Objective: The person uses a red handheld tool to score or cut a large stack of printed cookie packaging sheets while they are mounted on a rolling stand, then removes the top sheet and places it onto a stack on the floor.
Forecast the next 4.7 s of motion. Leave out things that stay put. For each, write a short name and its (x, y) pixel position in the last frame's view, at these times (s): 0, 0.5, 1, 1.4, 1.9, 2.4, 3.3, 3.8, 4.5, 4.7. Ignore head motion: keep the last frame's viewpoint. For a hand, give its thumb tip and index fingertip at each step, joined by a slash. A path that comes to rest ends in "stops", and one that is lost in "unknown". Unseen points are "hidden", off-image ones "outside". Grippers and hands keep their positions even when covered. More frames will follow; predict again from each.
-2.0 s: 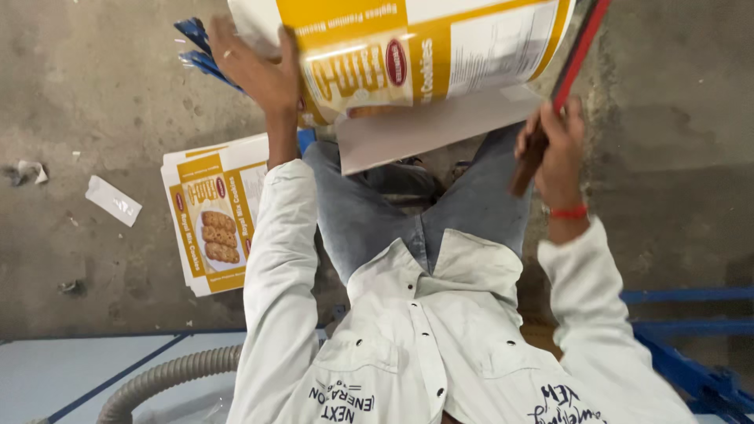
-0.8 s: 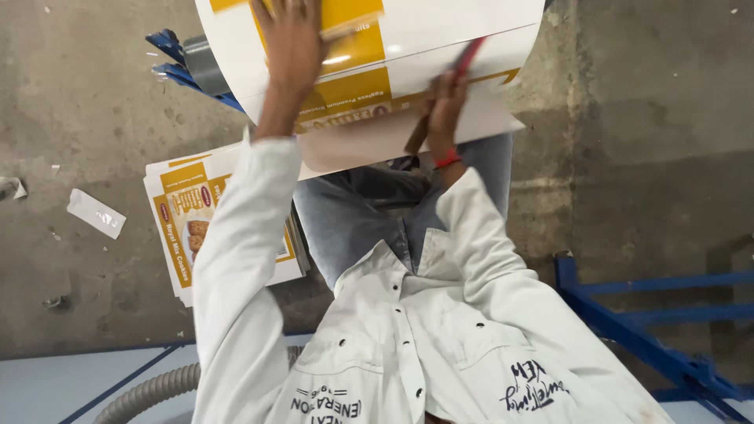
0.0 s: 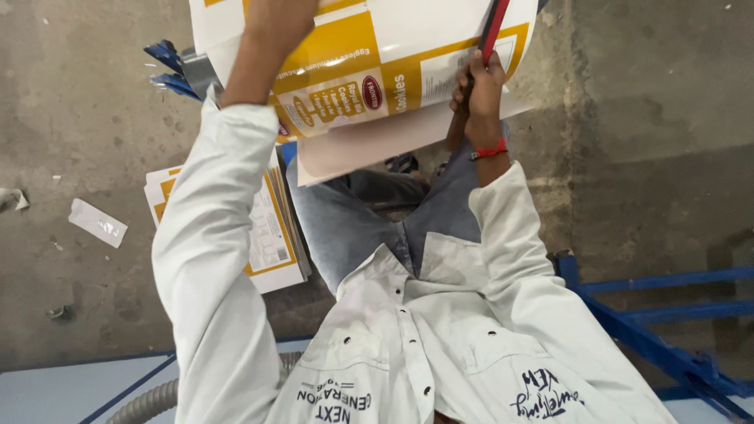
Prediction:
red knife with wooden handle: (479, 65) (427, 60) (460, 49) (414, 67) (400, 88) (395, 94) (377, 95) (468, 51) (421, 89) (487, 60)
bundle of cut cookie packaging sheets: (350, 2) outside outside outside outside outside outside outside (382, 1) outside
large roll of printed cookie packaging: (375, 58) (373, 50) (374, 54) (387, 51) (379, 56) (386, 53) (387, 53) (387, 59) (389, 66) (382, 64)
right hand: (478, 54)/(473, 66) (430, 34)/(425, 40) (457, 30)/(457, 40) (412, 46)/(407, 50) (393, 78)/(389, 81) (388, 73)/(383, 83) (376, 65)/(375, 72) (467, 35)/(462, 49) (415, 58)/(412, 74) (476, 53)/(473, 63)

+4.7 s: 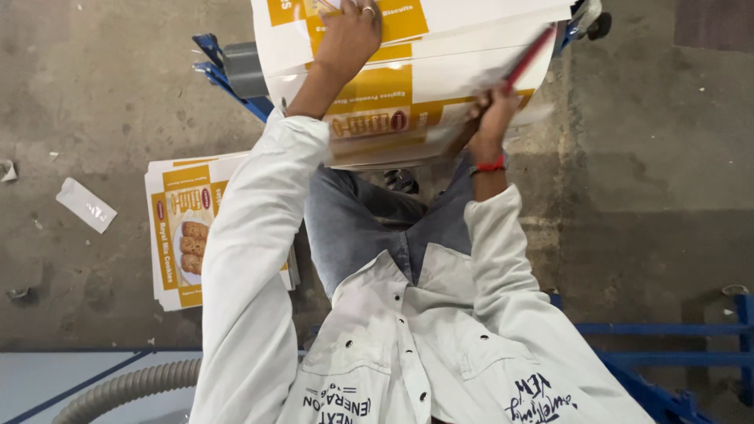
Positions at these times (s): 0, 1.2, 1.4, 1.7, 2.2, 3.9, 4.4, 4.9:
red knife with wooden handle: (504, 88) (437, 125) (452, 118) (513, 105) (445, 112) (548, 100) (480, 124) (449, 259)
bundle of cut cookie packaging sheets: (412, 19) (428, 35) (417, 35) (408, 10) (425, 42) (416, 36) (432, 45) (433, 56)
large roll of printed cookie packaging: (406, 78) (449, 94) (445, 98) (442, 74) (459, 100) (432, 94) (461, 111) (480, 130)
left hand: (362, 29)/(365, 6) (378, 66)/(380, 30) (368, 48)/(374, 15) (368, 14)/outside (372, 53)/(378, 22) (378, 33)/(380, 28) (385, 53)/(393, 25) (383, 75)/(392, 48)
right hand: (495, 80)/(491, 89) (444, 106)/(441, 111) (451, 96)/(447, 111) (511, 98)/(501, 108) (443, 90)/(437, 99) (552, 107)/(535, 104) (492, 108)/(477, 120) (545, 168)/(522, 175)

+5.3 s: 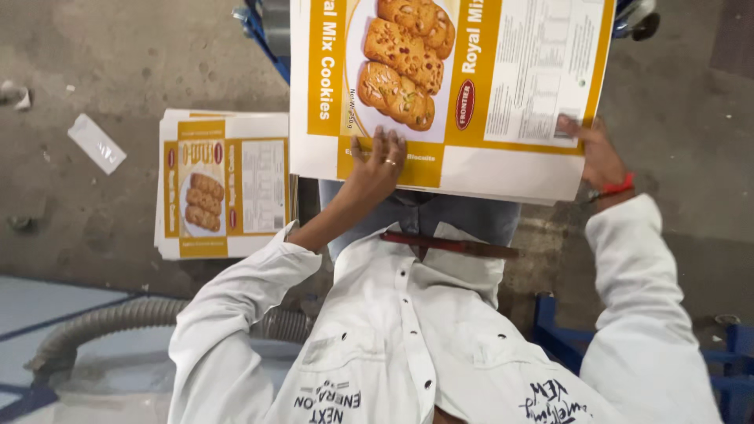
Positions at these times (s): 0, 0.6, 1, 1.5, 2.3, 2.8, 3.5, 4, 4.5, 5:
bundle of cut cookie packaging sheets: (448, 71) (444, 106) (444, 103) (395, 67) (398, 55) (375, 81) (443, 118) (476, 63) (467, 66) (398, 40)
left hand: (393, 162)/(400, 134) (290, 143)/(293, 150) (293, 165)/(305, 166) (282, 188)/(317, 160) (358, 164)/(352, 151) (266, 172)/(286, 161) (225, 196)/(228, 182) (180, 114)/(193, 100) (285, 114)/(278, 102) (361, 125)/(354, 115)
right hand: (561, 121)/(553, 103) (548, 204)/(542, 190) (552, 199)/(545, 184) (465, 169)/(463, 159) outside (499, 72)/(489, 67) (676, 99)/(656, 84) unknown

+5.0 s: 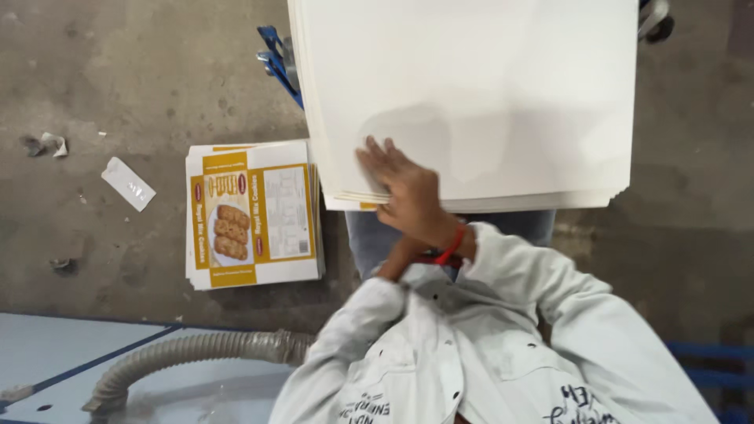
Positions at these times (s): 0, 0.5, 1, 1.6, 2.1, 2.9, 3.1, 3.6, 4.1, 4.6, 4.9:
red knife with wooden handle: (497, 266) (497, 267) (561, 236) (681, 221) (681, 151) (549, 245) (513, 270) (478, 288) stops
bundle of cut cookie packaging sheets: (469, 88) (454, 121) (460, 114) (485, 103) (480, 91) (439, 117) (466, 112) (501, 127) (511, 125) (453, 104) (458, 91)
left hand: (423, 165)/(413, 155) (494, 176)/(494, 179) (534, 173)/(523, 155) (490, 183)/(496, 172) (522, 154)/(515, 150) (417, 220)/(424, 207) (437, 197)/(442, 194) (485, 206)/(491, 205) (543, 198)/(560, 183) (318, 162)/(328, 154) (330, 173)/(314, 175)
right hand: (372, 193)/(361, 144) (506, 275)/(507, 256) (595, 243)/(607, 235) (683, 237)/(714, 233) (676, 167)/(696, 163) (686, 120)/(682, 110) (552, 287)/(538, 270) (609, 226)/(592, 202) outside/(752, 195) (370, 213)/(355, 182) (371, 229)/(360, 199)

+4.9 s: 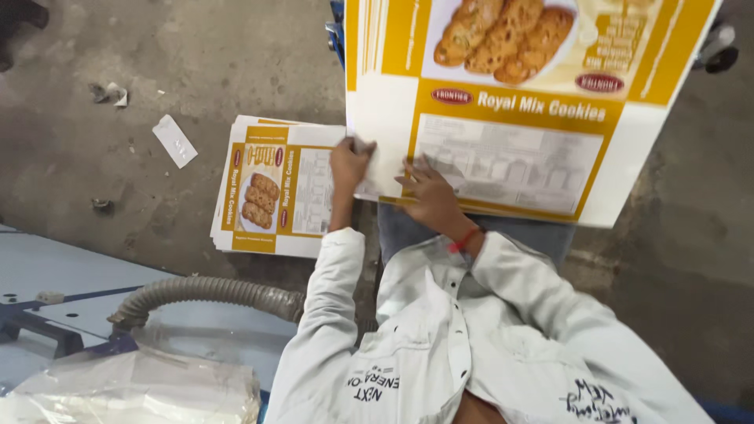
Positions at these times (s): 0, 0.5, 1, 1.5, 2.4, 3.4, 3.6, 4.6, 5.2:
bundle of cut cookie packaging sheets: (518, 88) (497, 91) (507, 94) (504, 106) (466, 39) (531, 76) (569, 78) (522, 75) (527, 85)
left hand: (375, 150)/(359, 151) (362, 76)/(364, 99) (362, 91)/(362, 97) (331, 70)/(339, 66) (444, 72)/(459, 56) (477, 112)/(472, 103) (499, 50)/(480, 23) (390, 44)/(385, 35) (404, 112)/(395, 101)
right hand: (406, 209)/(403, 175) (615, 123)/(625, 125) (628, 136)/(640, 136) (684, 121)/(697, 110) (640, 88)/(708, 15) unknown

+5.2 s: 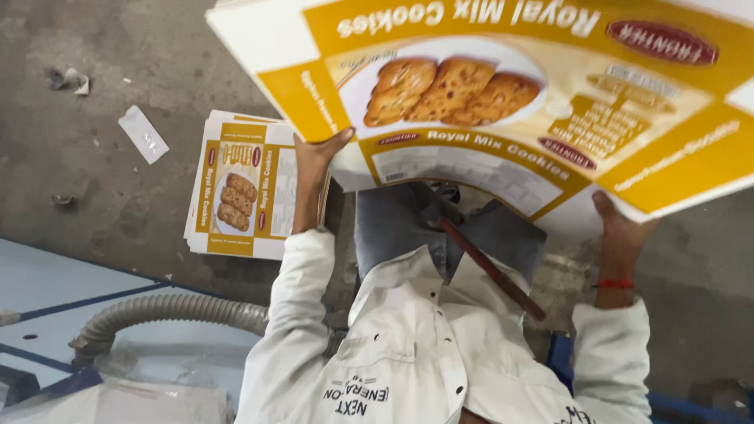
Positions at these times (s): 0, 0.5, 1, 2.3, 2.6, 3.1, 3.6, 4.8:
red knife with wooden handle: (491, 267) (491, 267) (491, 267) (491, 267) (417, 279) (367, 254) (395, 252) (464, 132)
bundle of cut cookie packaging sheets: (483, 100) (493, 105) (371, 136) (243, 221) (254, 198) (228, 198) stops
large roll of printed cookie packaging: (376, 101) (376, 101) (376, 101) (376, 101) (376, 101) (395, 105) (414, 109) (408, 91)
left hand: (349, 139)/(341, 125) (353, 160)/(342, 146) (279, 207)/(274, 201) (239, 258)/(239, 264) (247, 236)/(241, 253) unknown
right hand: (595, 198)/(628, 176) (558, 224)/(584, 209) (498, 199)/(511, 190) (349, 223)/(351, 217) (411, 266)/(421, 262) (398, 286)/(409, 276) (413, 278)/(419, 267) (481, 119)/(468, 123)

